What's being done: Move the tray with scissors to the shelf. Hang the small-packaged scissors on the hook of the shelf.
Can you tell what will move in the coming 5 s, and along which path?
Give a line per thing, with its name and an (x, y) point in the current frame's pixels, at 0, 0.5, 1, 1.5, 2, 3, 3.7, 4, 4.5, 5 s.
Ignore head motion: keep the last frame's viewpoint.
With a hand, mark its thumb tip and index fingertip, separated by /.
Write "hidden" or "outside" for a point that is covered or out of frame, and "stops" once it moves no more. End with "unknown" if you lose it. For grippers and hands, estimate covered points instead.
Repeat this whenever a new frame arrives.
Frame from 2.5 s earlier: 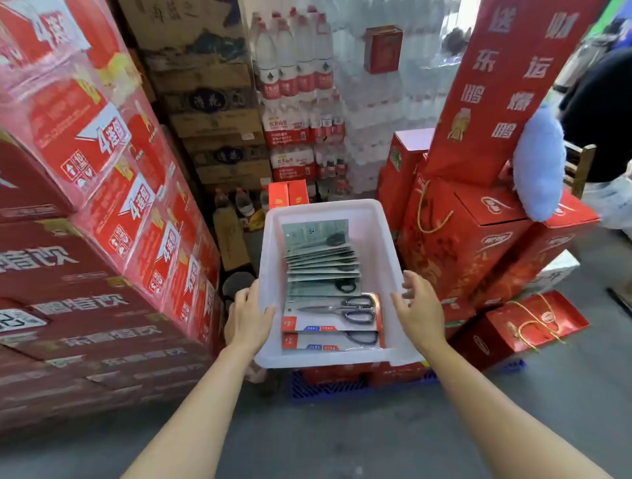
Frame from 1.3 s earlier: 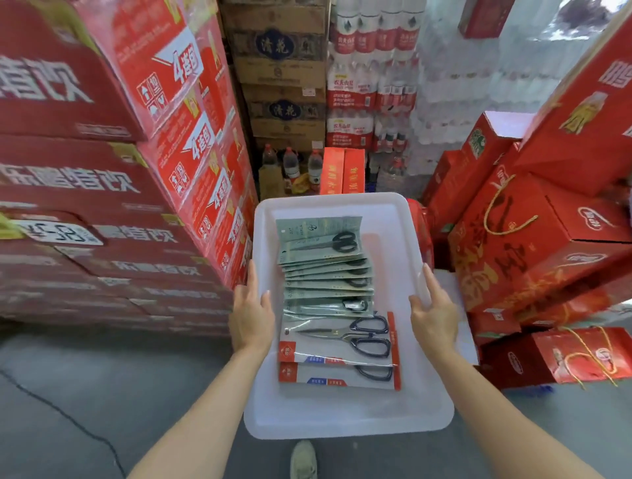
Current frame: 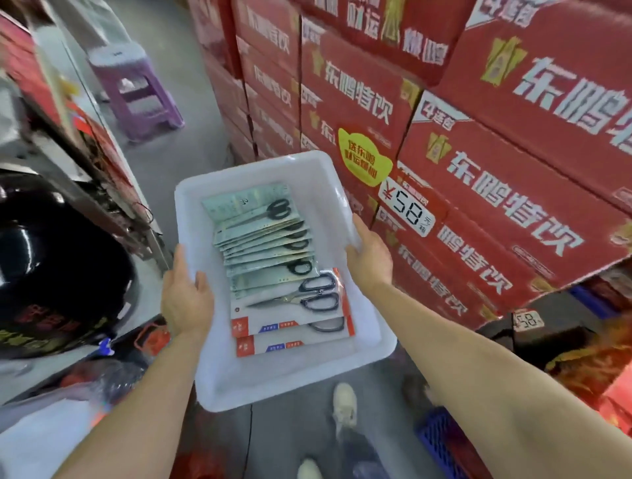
white plastic tray: (276, 277) (225, 167) (177, 95) (143, 41) (111, 19) (99, 21) (105, 37) (103, 36) stops
small scissors in green pack: (249, 208) (190, 118) (143, 52) (111, 8) outside (88, 4) (98, 25) stops
left hand: (199, 274)/(179, 244) (160, 176)/(136, 157) (118, 97)/(99, 82) (92, 47)/(73, 34) (64, 20)/(50, 7) (68, 23)/(59, 14) (79, 42)/(72, 35) (77, 40)/(69, 33) (84, 29)/(77, 24) (100, 40)/(102, 46)
right hand: (353, 245)/(358, 213) (279, 138)/(278, 114) (220, 73)/(218, 53) (179, 25)/(177, 9) (144, 6)/outside (127, 13)/(131, 7) (131, 32)/(135, 26) (129, 31)/(132, 25) (113, 24)/(113, 19) (116, 36)/(115, 34)

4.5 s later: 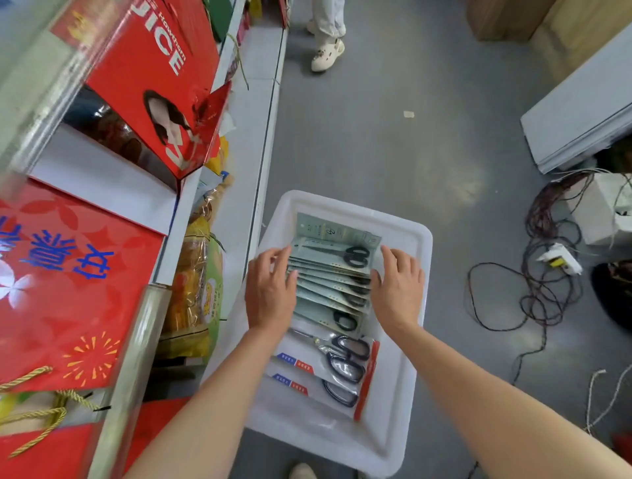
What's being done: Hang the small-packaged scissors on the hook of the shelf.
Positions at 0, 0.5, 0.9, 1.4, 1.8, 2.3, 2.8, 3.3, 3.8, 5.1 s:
small scissors in green pack: hidden hidden (309, 266) (304, 273) (265, 275) outside hidden hidden hidden hidden
small scissors in green pack: (336, 244) (336, 244) (329, 250) (330, 259) (323, 248) outside hidden hidden hidden hidden
left hand: (293, 271)/(286, 247) (320, 257)/(315, 269) (313, 260)/(312, 270) (320, 272)/(311, 268) (261, 277)/(262, 269) outside unknown
right hand: (378, 270)/(385, 249) (362, 255)/(362, 243) (341, 272)/(343, 262) (325, 269)/(338, 243) (325, 241)/(326, 236) outside unknown

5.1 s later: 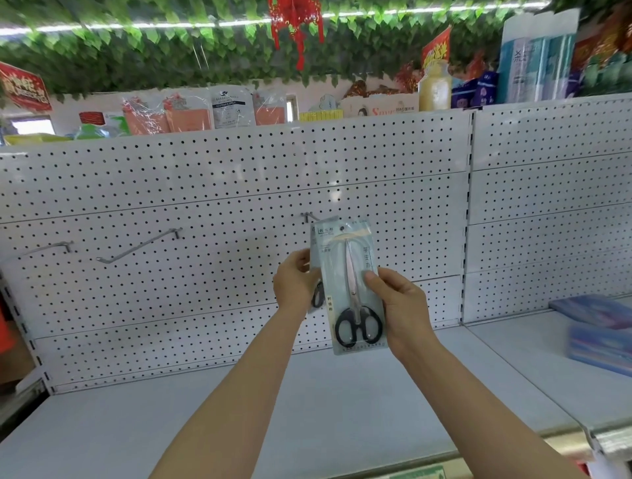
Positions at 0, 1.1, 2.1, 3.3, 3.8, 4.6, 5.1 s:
small scissors in green pack: (351, 286) (337, 265) (327, 269) stops
left hand: (322, 263)/(316, 253) (340, 243)/(328, 217) (598, 476)/(583, 409) outside outside outside outside
right hand: (362, 274)/(361, 274) (350, 268)/(348, 267) outside outside outside outside outside

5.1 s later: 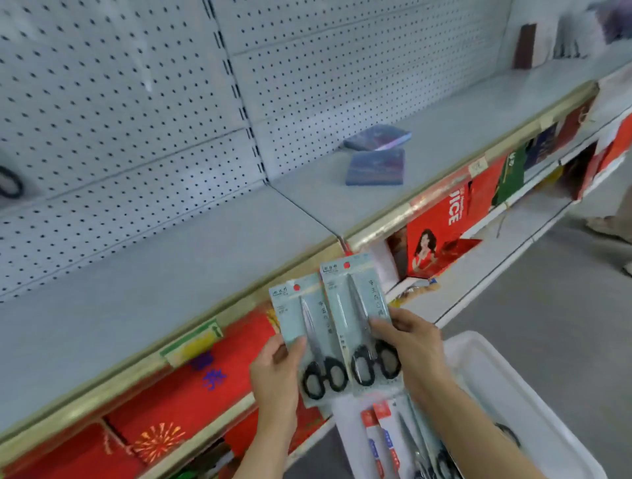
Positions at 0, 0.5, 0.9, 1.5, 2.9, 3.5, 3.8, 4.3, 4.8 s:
small scissors in green pack: (309, 339) (14, 267) outside outside hidden hidden hidden hidden hidden
small scissors in green pack: (361, 321) (163, 237) outside outside outside outside outside stops
left hand: (304, 340)/(304, 333) outside/(1, 300) outside outside outside outside outside (254, 267)/(240, 202) (442, 411)/(437, 369)
right hand: (370, 322)/(369, 317) (161, 231)/(175, 231) outside/(20, 135) outside outside outside/(23, 146) (38, 161)/(77, 125) (330, 203)/(353, 156) (510, 404)/(521, 387)

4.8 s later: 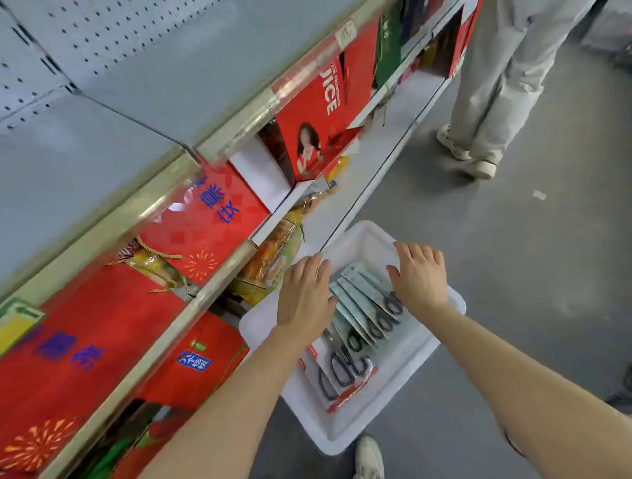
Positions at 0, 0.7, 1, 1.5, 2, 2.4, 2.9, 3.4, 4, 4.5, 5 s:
small scissors in green pack: (360, 304) (360, 304) (355, 298) (362, 296) (332, 284) (121, 273) hidden hidden hidden hidden hidden
small scissors in green pack: (375, 291) (375, 291) (382, 299) (406, 294) (377, 276) (190, 233) hidden hidden hidden hidden hidden
left hand: (335, 302)/(326, 265) (368, 317)/(363, 310) (361, 304)/(339, 300) (361, 289)/(336, 289) (323, 278)/(316, 275) (93, 266)/(78, 264) unknown
right hand: (393, 274)/(401, 257) (373, 301)/(390, 288) (375, 311)/(398, 296) (395, 306)/(420, 282) (365, 294)/(390, 265) (177, 234)/(203, 199) unknown

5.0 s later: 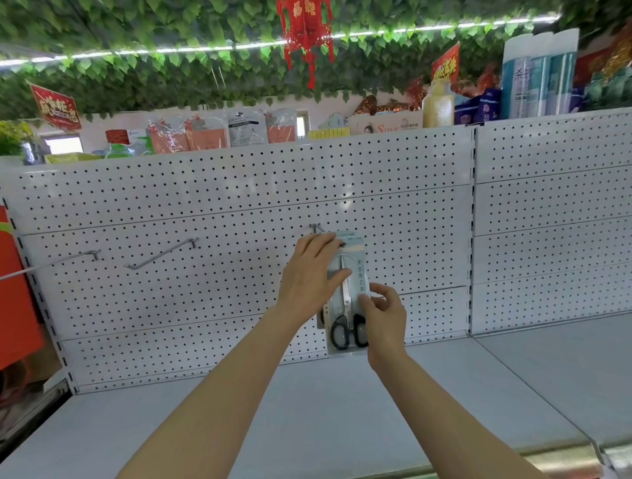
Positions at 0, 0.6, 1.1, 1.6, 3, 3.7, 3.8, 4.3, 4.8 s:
small scissors in green pack: (347, 294) (341, 279) (326, 266) (326, 266) (326, 266) (326, 266) (326, 266) (326, 266) hidden
small scissors in green pack: hidden hidden hidden outside outside outside outside (448, 401) (359, 306)
small scissors in green pack: hidden hidden hidden outside outside outside outside (527, 405) (434, 346)
left hand: (347, 269)/(336, 239) (338, 261)/(329, 231) (401, 299)/(382, 247) outside outside outside outside (390, 350)/(389, 354) (339, 277)/(332, 279)
right hand: (364, 296)/(367, 286) (354, 282)/(358, 275) (458, 306)/(473, 273) outside outside outside outside (487, 398)/(493, 384) (426, 347)/(431, 339)

